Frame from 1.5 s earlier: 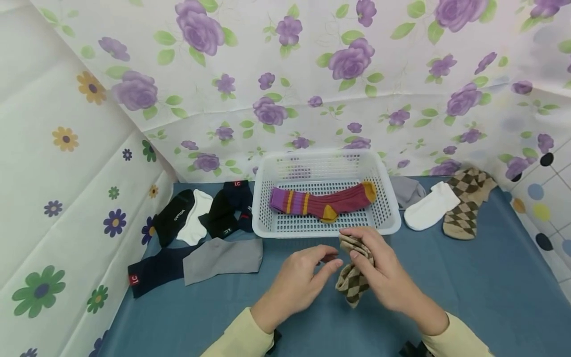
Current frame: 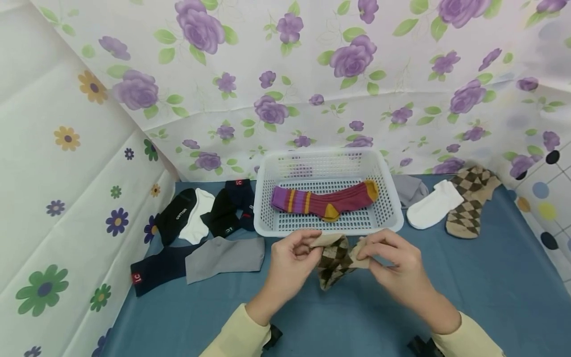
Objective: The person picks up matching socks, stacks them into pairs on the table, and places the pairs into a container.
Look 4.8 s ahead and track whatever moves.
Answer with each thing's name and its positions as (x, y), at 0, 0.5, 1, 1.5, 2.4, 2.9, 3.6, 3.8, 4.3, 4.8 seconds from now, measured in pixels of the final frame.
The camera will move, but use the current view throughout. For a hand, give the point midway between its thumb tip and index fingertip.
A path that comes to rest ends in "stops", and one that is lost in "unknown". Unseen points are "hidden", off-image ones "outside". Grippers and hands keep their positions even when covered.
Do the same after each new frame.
beige and brown argyle sock: (336, 261) (344, 258) (346, 253) (344, 251) (348, 256) (347, 253) (344, 261) (352, 270) (347, 276) (348, 281)
left hand: (317, 237) (302, 232) (290, 231) (284, 239) (289, 253) (283, 257) (279, 258) (282, 260) (312, 253) (346, 255)
right hand: (358, 253) (384, 255) (381, 243) (394, 243) (400, 248) (406, 260) (402, 258) (401, 257) (369, 258) (340, 256)

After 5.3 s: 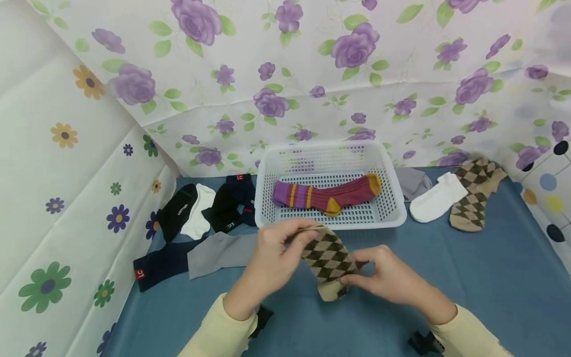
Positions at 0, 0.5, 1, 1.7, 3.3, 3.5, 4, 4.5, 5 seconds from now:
beige and brown argyle sock: (328, 262) (328, 261) (338, 278) stops
beige and brown argyle sock: (475, 192) (475, 192) (475, 192) (475, 192) (474, 192) (473, 191) (472, 190) (494, 174) (489, 166)
left hand: (315, 230) (264, 225) (276, 260) (292, 269) (289, 267) (287, 269) (280, 269) stops
right hand: (339, 275) (369, 268) (379, 258) (371, 276) (487, 183) (490, 181) (477, 180) (511, 164) (499, 153)

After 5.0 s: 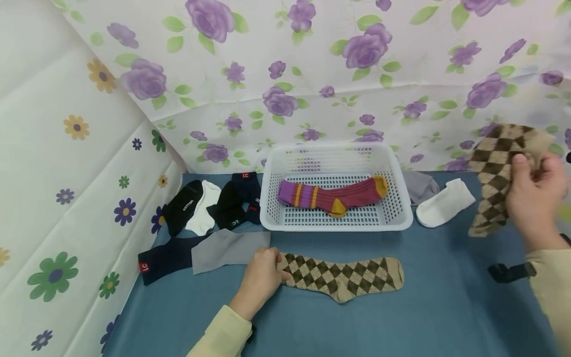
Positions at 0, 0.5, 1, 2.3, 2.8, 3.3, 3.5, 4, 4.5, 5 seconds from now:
beige and brown argyle sock: (500, 171) (396, 215) (339, 247) (331, 236) (330, 239) (337, 245) (340, 250) (342, 259) (337, 268) (336, 273)
left hand: (283, 267) (285, 262) (317, 231) (293, 216) (289, 213) (287, 226) (282, 232) (279, 243) (277, 251) (277, 260)
right hand: (510, 158) (397, 206) (341, 243) (358, 247) (364, 254) (388, 254) (400, 253) (410, 259) (390, 262) (383, 258)

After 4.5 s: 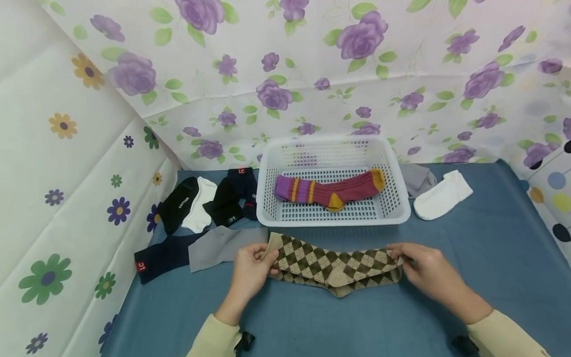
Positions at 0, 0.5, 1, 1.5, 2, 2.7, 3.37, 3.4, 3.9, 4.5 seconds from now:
left hand: (274, 247) (274, 256) (272, 247) (278, 260) (280, 254) (279, 253) (280, 246) (281, 246) (288, 253) (287, 250)
right hand: (388, 256) (380, 253) (389, 249) (377, 256) (389, 251) (397, 251) (377, 258) stops

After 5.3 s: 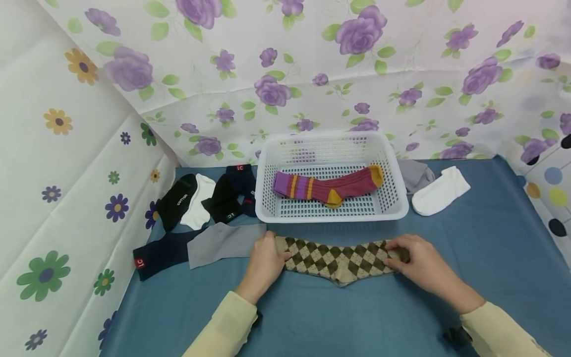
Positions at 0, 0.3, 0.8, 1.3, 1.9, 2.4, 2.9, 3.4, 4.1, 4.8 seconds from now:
beige and brown argyle sock: (339, 265) (341, 264) (341, 266) (343, 272) (343, 237) (338, 189) (333, 180) (330, 186) stops
beige and brown argyle sock: (339, 260) (341, 260) (341, 262) (342, 267) (342, 232) (337, 185) (333, 177) (330, 183) stops
left hand: (281, 242) (281, 241) (283, 251) (283, 250) (272, 220) (272, 178) (276, 172) stops
right hand: (378, 253) (383, 248) (385, 252) (382, 253) (399, 218) (388, 172) (375, 164) (368, 169) (360, 171) (362, 170)

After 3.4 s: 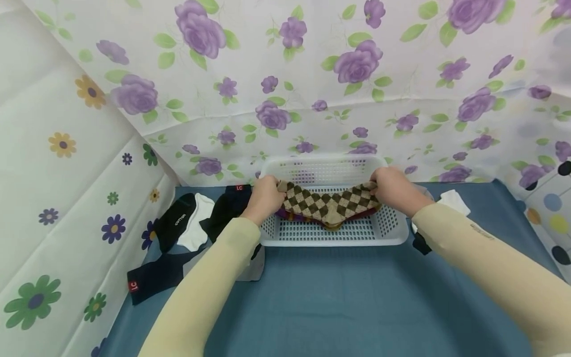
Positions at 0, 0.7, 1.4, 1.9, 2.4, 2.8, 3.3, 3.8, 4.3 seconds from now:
left hand: (282, 192) (280, 195) (279, 191) (279, 192) (280, 194) (283, 187) (278, 175) (287, 231) (288, 261)
right hand: (367, 190) (359, 192) (361, 191) (360, 191) (359, 193) (363, 178) (380, 169) (385, 221) (395, 247)

